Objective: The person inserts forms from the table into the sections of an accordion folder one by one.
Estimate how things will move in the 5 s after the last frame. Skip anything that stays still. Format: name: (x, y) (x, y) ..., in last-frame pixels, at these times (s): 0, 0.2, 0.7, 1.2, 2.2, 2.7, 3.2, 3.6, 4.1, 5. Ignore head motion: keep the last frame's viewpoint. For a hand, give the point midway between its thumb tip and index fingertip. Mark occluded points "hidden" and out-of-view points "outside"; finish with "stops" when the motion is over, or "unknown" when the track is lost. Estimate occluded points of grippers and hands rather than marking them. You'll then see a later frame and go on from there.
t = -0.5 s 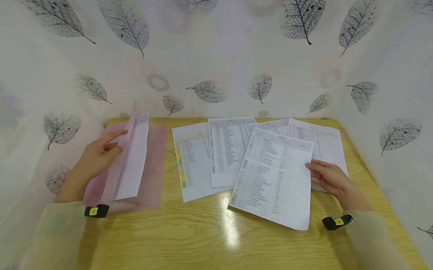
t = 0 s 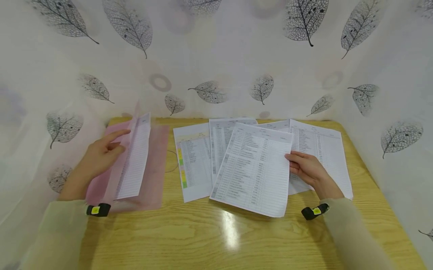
white printed form: (254, 169) (245, 165) (222, 157) (203, 153) (183, 155) (173, 157) (164, 157) (160, 159) (154, 160) (146, 161)
right hand: (285, 153) (278, 150) (256, 142) (238, 138) (215, 137) (203, 136) (193, 135) (190, 135) (179, 135) (161, 139)

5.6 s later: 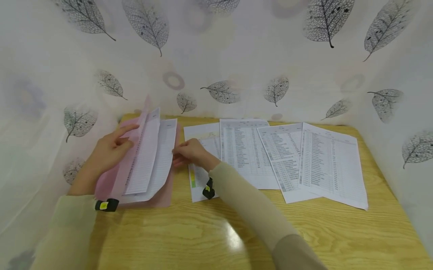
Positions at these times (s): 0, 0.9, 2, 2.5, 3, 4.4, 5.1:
right hand: (171, 152) (165, 156) (158, 160) (158, 162) (158, 162) (233, 146) (301, 145)

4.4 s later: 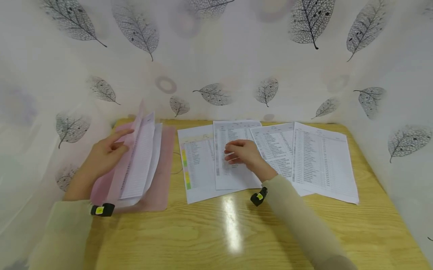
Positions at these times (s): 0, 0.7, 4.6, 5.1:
white printed form: (323, 160) (323, 160) hidden (314, 157)
right hand: (226, 146) (292, 144) unknown

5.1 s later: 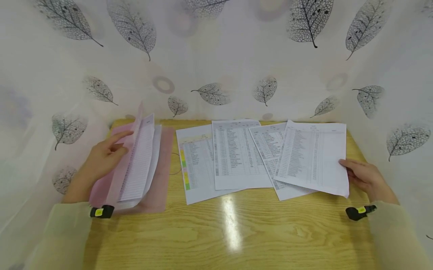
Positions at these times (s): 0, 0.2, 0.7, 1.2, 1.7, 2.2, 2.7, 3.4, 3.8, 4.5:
white printed form: (313, 157) (307, 156) (290, 153) (268, 152) (248, 152) (228, 152) (207, 154) (194, 154) (187, 155) (178, 158)

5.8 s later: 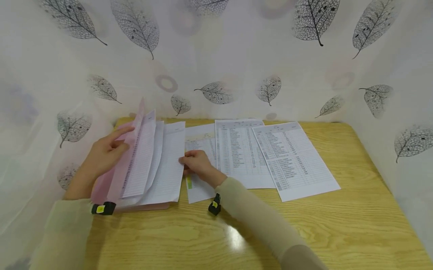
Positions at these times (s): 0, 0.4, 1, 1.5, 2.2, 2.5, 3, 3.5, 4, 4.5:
right hand: (180, 159) (171, 162) (164, 164) (166, 166) (165, 167) (162, 168) (161, 166) (174, 164) (202, 155) (242, 143)

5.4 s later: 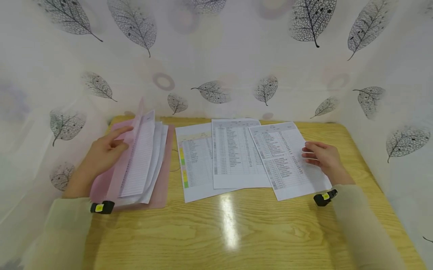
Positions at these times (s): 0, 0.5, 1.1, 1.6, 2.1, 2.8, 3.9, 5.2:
white printed form: (289, 158) (289, 158) (289, 158) (287, 158) (288, 158) (286, 156) (280, 154) (233, 151)
right hand: (304, 144) (320, 153) (317, 156) (313, 159) (312, 161) (312, 158) (300, 157) (257, 154)

